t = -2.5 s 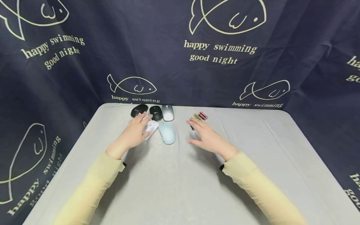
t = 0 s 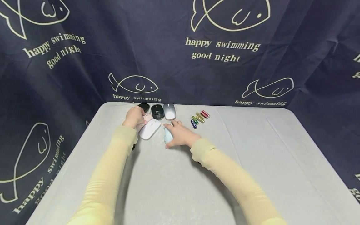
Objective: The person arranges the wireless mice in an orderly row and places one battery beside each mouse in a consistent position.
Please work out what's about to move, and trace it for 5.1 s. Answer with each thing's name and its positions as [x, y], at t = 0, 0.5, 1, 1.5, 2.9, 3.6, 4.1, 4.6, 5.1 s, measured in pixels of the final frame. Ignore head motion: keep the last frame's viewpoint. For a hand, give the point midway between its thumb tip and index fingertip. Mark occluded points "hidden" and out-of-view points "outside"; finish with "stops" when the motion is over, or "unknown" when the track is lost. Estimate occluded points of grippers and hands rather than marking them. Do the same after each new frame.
white mouse: [150, 129] [150, 129] [150, 129] [150, 129] [148, 128] [146, 129] [147, 130] [149, 129] [158, 123]
right hand: [167, 136] [167, 140] [168, 139] [168, 139] [150, 128] [151, 128] [151, 129] [152, 128] [159, 122]

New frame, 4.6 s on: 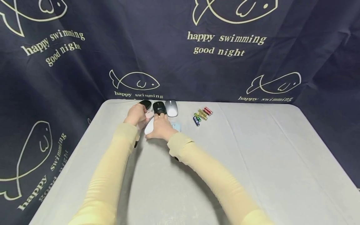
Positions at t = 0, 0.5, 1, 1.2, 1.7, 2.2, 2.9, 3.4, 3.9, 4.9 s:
white mouse: [150, 127] [159, 121] [169, 118] [175, 116] [194, 115] [200, 125] [198, 137] [197, 139] [198, 136] [199, 134]
right hand: [154, 125] [161, 120] [170, 117] [176, 116] [192, 114] [199, 127] [198, 138] [197, 140] [198, 137] [200, 136]

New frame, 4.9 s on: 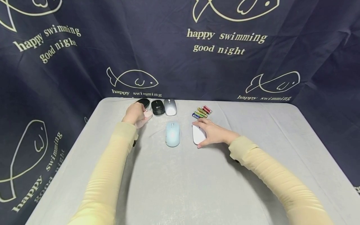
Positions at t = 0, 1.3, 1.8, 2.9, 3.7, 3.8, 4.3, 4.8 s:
right hand: [199, 135] [198, 137] [195, 132] [182, 109] [173, 102] [173, 102] [170, 104] [172, 105]

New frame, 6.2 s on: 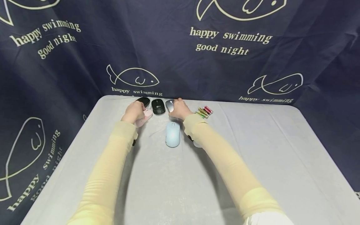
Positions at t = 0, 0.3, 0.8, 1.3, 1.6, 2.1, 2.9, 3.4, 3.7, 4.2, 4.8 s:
silver-gray mouse: [170, 106] [171, 106] [171, 106] [173, 106] [175, 104] [184, 101] [196, 99] [208, 106] [215, 110] [226, 119] [227, 129]
right hand: [175, 109] [175, 109] [176, 111] [178, 109] [180, 107] [188, 103] [202, 104] [214, 108] [220, 113] [229, 124] [231, 134]

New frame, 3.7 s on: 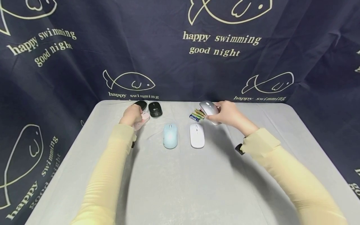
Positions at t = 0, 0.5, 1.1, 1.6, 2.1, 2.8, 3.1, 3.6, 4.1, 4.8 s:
silver-gray mouse: [210, 111] [220, 119] [222, 128] [220, 133] stops
right hand: [214, 113] [224, 123] [226, 133] [225, 137] [225, 137] [224, 136] [224, 136] [225, 128] [222, 132] [222, 134]

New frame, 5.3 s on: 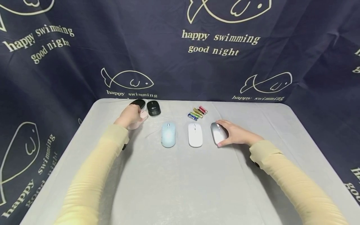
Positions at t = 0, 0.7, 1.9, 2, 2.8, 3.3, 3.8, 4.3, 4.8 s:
pink mouse: [140, 119] [139, 121] [137, 124] [137, 125] [139, 130] [147, 139] [155, 151] [160, 160] [166, 163]
left hand: [143, 117] [141, 115] [140, 118] [140, 119] [145, 125] [153, 132] [161, 145] [167, 156] [172, 160]

